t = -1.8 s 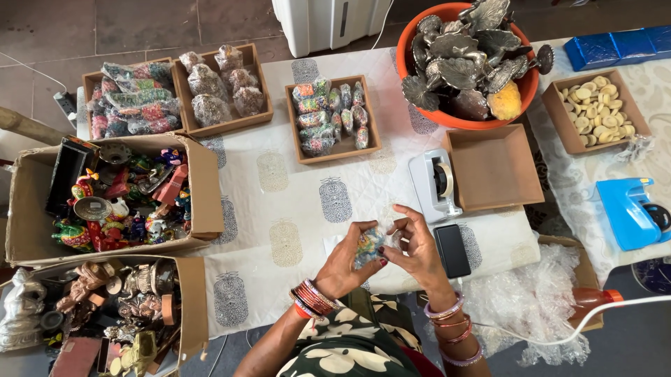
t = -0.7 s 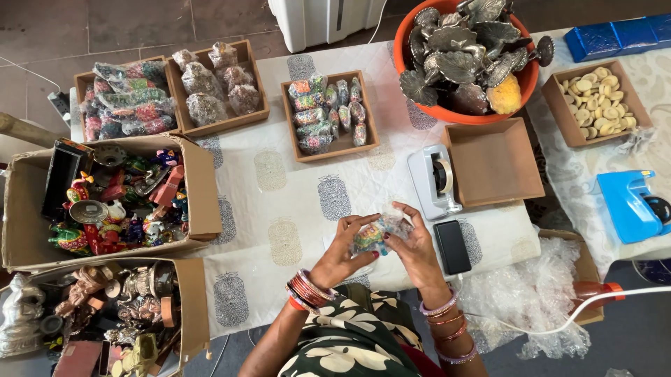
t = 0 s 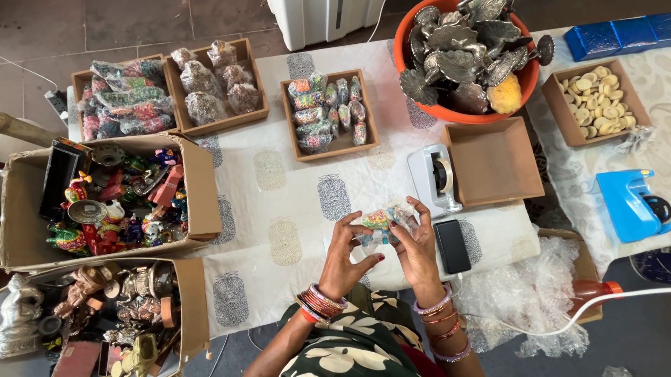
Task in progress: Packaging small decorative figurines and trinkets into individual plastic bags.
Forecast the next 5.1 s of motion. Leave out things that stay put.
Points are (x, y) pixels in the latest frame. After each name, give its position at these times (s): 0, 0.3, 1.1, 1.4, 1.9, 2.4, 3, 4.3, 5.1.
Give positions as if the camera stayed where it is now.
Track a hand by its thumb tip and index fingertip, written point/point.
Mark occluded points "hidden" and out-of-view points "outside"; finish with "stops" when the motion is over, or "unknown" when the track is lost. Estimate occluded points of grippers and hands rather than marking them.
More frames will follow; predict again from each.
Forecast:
small colorful painted figurine in a clear plastic bag: (381, 224) (380, 224) (378, 225) (374, 225) (363, 225) (358, 224) (359, 223) (361, 220) (366, 220)
left hand: (382, 259)/(368, 229) (370, 245)/(366, 238) (359, 236)/(358, 222) (353, 235)/(354, 226) (349, 234)/(349, 226) (343, 234)/(343, 227) (344, 234)/(343, 227) (350, 231)/(346, 223) (354, 231)/(349, 224)
right hand: (393, 226)/(408, 200) (391, 227)/(408, 200) (390, 229)/(403, 201) (394, 234)/(406, 199) (456, 215)/(454, 199) (454, 210)/(447, 205) (452, 218)/(448, 219) (375, 254)/(370, 250) (367, 232)/(361, 227)

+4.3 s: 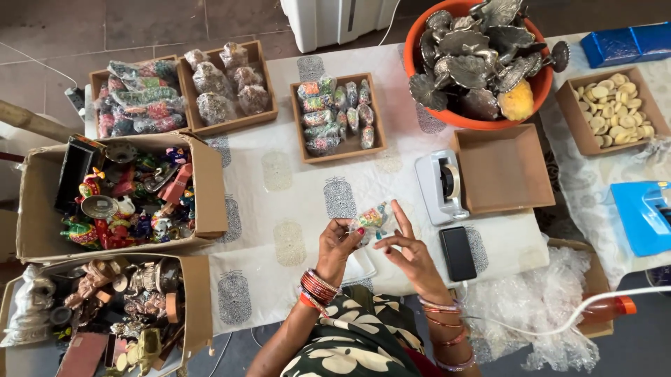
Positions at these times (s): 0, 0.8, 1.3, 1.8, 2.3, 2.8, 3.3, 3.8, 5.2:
small colorful painted figurine in a clear plastic bag: (370, 221) (376, 222) (379, 230) (373, 224) (378, 232) (380, 244) (379, 245) (382, 241) (378, 228)
left hand: (359, 232)/(355, 224) (362, 232)/(358, 225) (371, 242)/(365, 233) (363, 238)/(359, 212) (368, 246)/(368, 221) (380, 255)/(382, 231) (370, 237)/(376, 227) (366, 245)/(380, 235) (375, 231)/(385, 217)
right hand: (383, 256)/(378, 252) (376, 234)/(370, 229) (380, 236)/(393, 190) (437, 208)/(428, 187) (387, 236)/(390, 219) (386, 249)/(390, 235) (384, 241)/(385, 230) (387, 239)/(389, 228) (387, 236)/(388, 231)

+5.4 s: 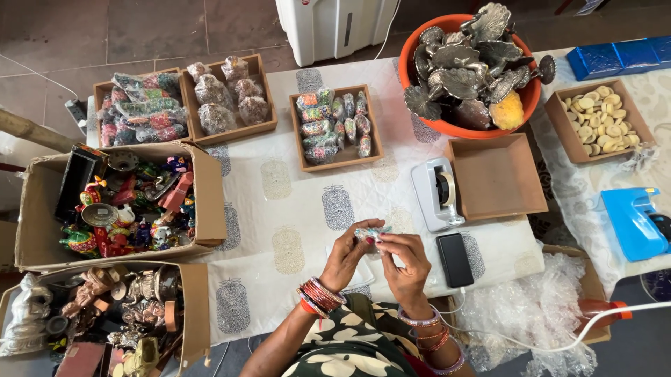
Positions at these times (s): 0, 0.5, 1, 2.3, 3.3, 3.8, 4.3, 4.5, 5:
small colorful painted figurine in a clear plastic bag: (371, 236) (366, 232) (365, 231) (371, 232) (372, 240) (368, 244) (362, 240) stops
left hand: (373, 240)/(381, 225) (366, 236)/(371, 215) (362, 236)/(369, 221) (361, 236)/(364, 208) (359, 234)/(361, 210) (352, 229)/(355, 221) (350, 229)/(353, 222) (353, 230)/(353, 220) (356, 238)/(358, 223)
right hand: (379, 246)/(382, 243) (376, 247)/(378, 233) (370, 244)/(373, 235) (394, 231)/(404, 212) (392, 241)/(382, 232) (387, 247)/(381, 239) (436, 224)/(431, 218) (453, 221)/(448, 216) (460, 223)/(460, 214)

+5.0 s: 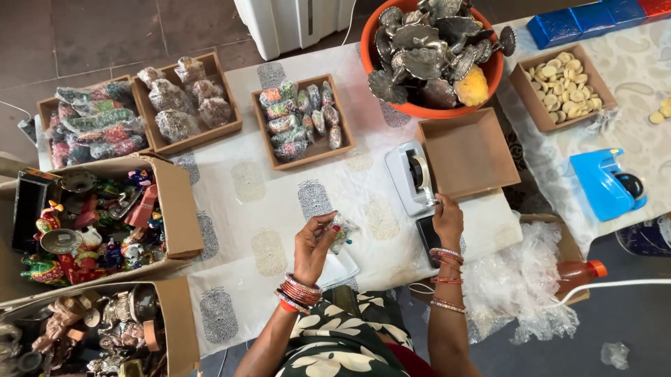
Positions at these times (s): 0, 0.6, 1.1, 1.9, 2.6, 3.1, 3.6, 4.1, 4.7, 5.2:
small colorful painted figurine in a clear plastic bag: (338, 232) (336, 239) (339, 238) (348, 235) (348, 232) (352, 236) (356, 245) (358, 243) (355, 232) (349, 225)
left hand: (336, 230)/(336, 215) (335, 234)/(334, 218) (335, 235)/(334, 219) (339, 231)/(342, 218) (342, 226)/(343, 211) (351, 232)/(358, 213) (356, 235)/(363, 225) (356, 243)/(351, 205) (351, 232)/(342, 198) (334, 221)/(343, 215)
right hand: (440, 203)/(439, 194) (433, 202)/(434, 201) (434, 212)/(435, 214) (430, 210)/(428, 210) (396, 230)/(393, 228) (367, 236)/(368, 237) (363, 238)/(362, 232) (364, 237)/(361, 230) (368, 228)/(362, 170) (368, 229)/(368, 215)

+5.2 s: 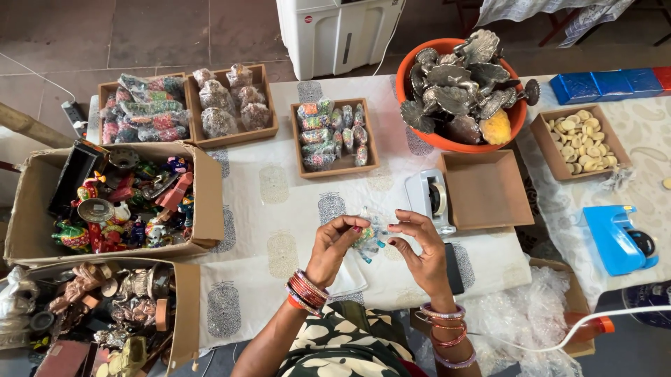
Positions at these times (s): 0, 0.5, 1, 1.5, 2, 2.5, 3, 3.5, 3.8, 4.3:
left hand: (357, 230)/(366, 226) (377, 242)/(366, 223) (374, 237)/(362, 221) (365, 239)/(363, 220) (362, 232)/(364, 222) (361, 227)/(367, 224) (375, 257)/(362, 231) (372, 250)/(367, 221) (374, 252)/(371, 227) (381, 253)/(372, 228)
right hand: (388, 242)/(390, 228) (388, 238)/(387, 232) (385, 238)/(384, 237) (383, 242)/(378, 240) (393, 243)/(388, 241) (370, 255)/(364, 250) (382, 248)/(387, 242) (376, 250)/(380, 235) (382, 243)/(384, 241) (396, 230)/(394, 230)

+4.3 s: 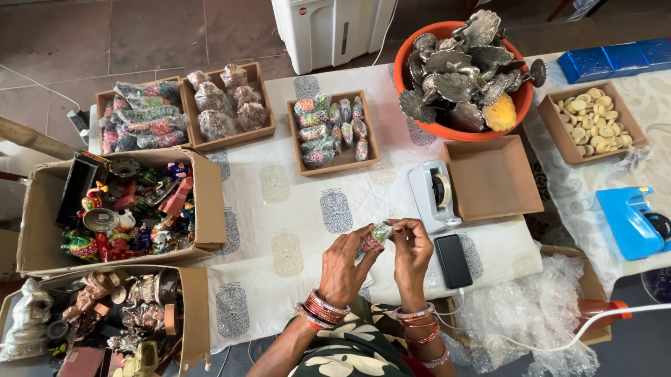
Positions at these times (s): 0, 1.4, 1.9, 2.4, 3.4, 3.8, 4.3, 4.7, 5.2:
small colorful painted figurine in a clear plastic bag: (374, 238) (366, 259) (369, 262) (361, 247) (372, 245) (372, 255) (359, 241) stops
left hand: (380, 250)/(370, 225) (362, 270)/(365, 244) (368, 280)/(383, 238) (368, 262)/(362, 234) (372, 260)/(369, 235) (367, 272)/(381, 229) (361, 256)/(367, 232) (362, 249)/(366, 228) (366, 249)/(362, 224)
right hand: (395, 226)/(394, 226) (389, 242)/(388, 242) (387, 252)/(376, 236) (371, 252)/(380, 240) (393, 221)/(391, 222) (384, 238)/(372, 235) (399, 224)/(384, 223) (377, 240)/(374, 226) (376, 243)/(374, 232)

